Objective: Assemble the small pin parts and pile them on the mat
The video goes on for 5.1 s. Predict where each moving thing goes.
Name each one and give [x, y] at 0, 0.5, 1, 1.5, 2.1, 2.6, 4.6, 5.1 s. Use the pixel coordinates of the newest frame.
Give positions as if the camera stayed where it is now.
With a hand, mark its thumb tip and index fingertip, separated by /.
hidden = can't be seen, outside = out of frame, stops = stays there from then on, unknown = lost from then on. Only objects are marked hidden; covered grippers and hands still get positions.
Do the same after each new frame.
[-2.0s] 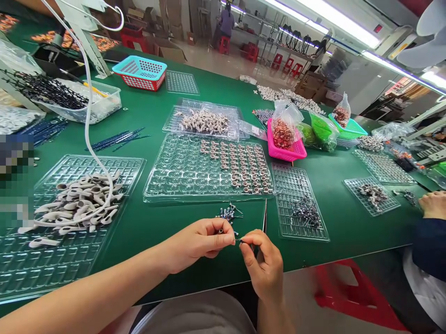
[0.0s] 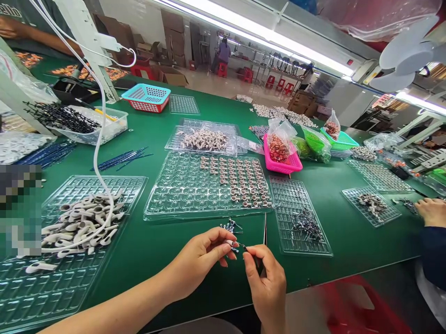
white plastic earbud shell: [229, 243] [230, 244] [230, 250] [232, 253] [234, 254] [235, 258] hidden hidden
left hand: [237, 244]/[237, 244] [235, 249]/[236, 243] [230, 254]/[237, 249] [232, 258]/[240, 255] [231, 258]/[242, 253] [232, 262]/[243, 257] [187, 183]/[190, 182] [216, 172]/[213, 168]
right hand: [248, 256]/[245, 255] [247, 257]/[243, 256] [243, 259]/[239, 256] [243, 261]/[238, 253] [244, 262]/[241, 256] [243, 265]/[242, 259] [244, 265]/[237, 260] unknown

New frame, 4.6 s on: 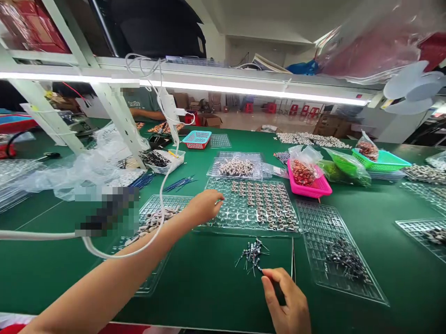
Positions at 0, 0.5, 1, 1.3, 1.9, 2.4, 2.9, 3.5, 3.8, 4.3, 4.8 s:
small dark pin part with wires: hidden hidden hidden hidden [265, 269] [259, 280] [256, 278] [259, 276] stops
left hand: [221, 202]/[223, 202] [243, 195]/[241, 191] [247, 225]/[247, 221] [249, 249]/[252, 250] [243, 254]/[247, 255] [250, 259]/[252, 270] [255, 272]/[247, 283] [257, 267]/[248, 274] [257, 266]/[247, 271] [257, 267]/[248, 274] [247, 254]/[252, 257]

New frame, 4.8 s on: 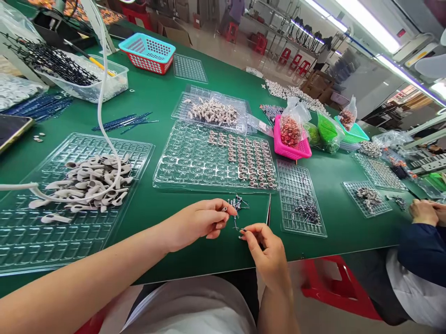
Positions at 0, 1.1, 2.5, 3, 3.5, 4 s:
white plastic earbud shell: [224, 210] [233, 216] [234, 217] [232, 217] [233, 220] [233, 223]
small dark pin part with wires: [239, 230] [245, 222] [245, 222] [242, 222] stops
left hand: [231, 216]/[235, 216] [238, 223]/[242, 222] [239, 224]/[241, 221] [236, 220]/[237, 220] [233, 222]/[236, 218] [233, 227]/[235, 223]

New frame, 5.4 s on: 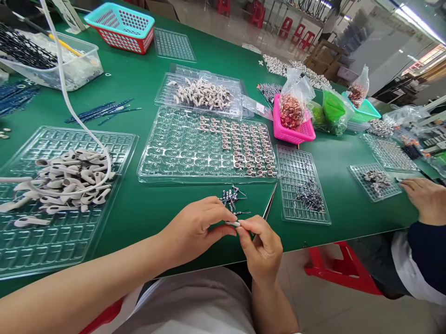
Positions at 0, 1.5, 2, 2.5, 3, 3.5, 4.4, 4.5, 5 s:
small dark pin part with wires: hidden hidden hidden hidden [241, 214] [237, 215] [234, 217] [234, 218] [239, 226]
left hand: [236, 228]/[236, 224] [68, 168]/[78, 174] [195, 130]/[194, 126] [213, 119]/[209, 113] [228, 201]/[229, 189] [224, 211]/[225, 207] [239, 227]/[232, 230] [239, 229]/[230, 232] [230, 231]/[230, 234]

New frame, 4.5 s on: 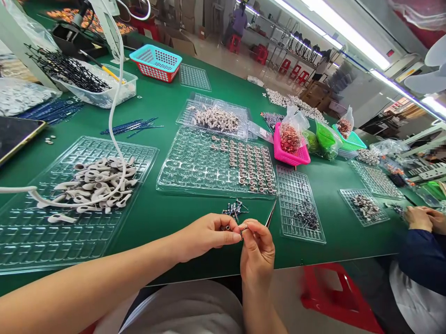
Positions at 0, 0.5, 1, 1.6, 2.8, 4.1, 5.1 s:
left hand: [246, 237]/[236, 241] [235, 241]/[235, 244] [231, 232]/[232, 237] [240, 231]/[230, 239] [233, 228]/[236, 229] [235, 225]/[241, 231] [235, 230]/[239, 227]
right hand: [248, 232]/[248, 229] [251, 237]/[247, 231] [242, 240]/[240, 241] [243, 240]/[240, 237] [252, 236]/[249, 238] [251, 236]/[246, 237] [245, 240]/[243, 239]

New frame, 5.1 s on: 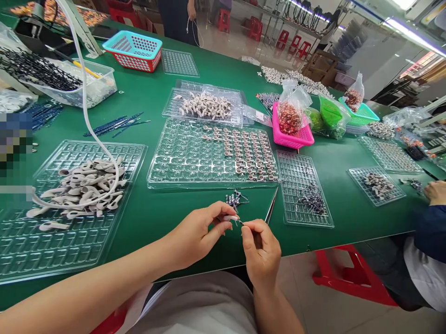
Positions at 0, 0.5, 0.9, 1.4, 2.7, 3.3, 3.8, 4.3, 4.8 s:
white plastic earbud shell: [231, 218] [232, 221] [233, 222] [233, 222] [235, 226] [240, 225] [239, 222] [150, 187] hidden
left hand: [232, 223]/[237, 219] [230, 223]/[237, 220] [229, 225]/[237, 221] [230, 225]/[239, 222] [230, 228]/[242, 225] [233, 234]/[241, 220] [229, 225]/[232, 228] [137, 191]/[139, 200] [109, 181]/[110, 192]

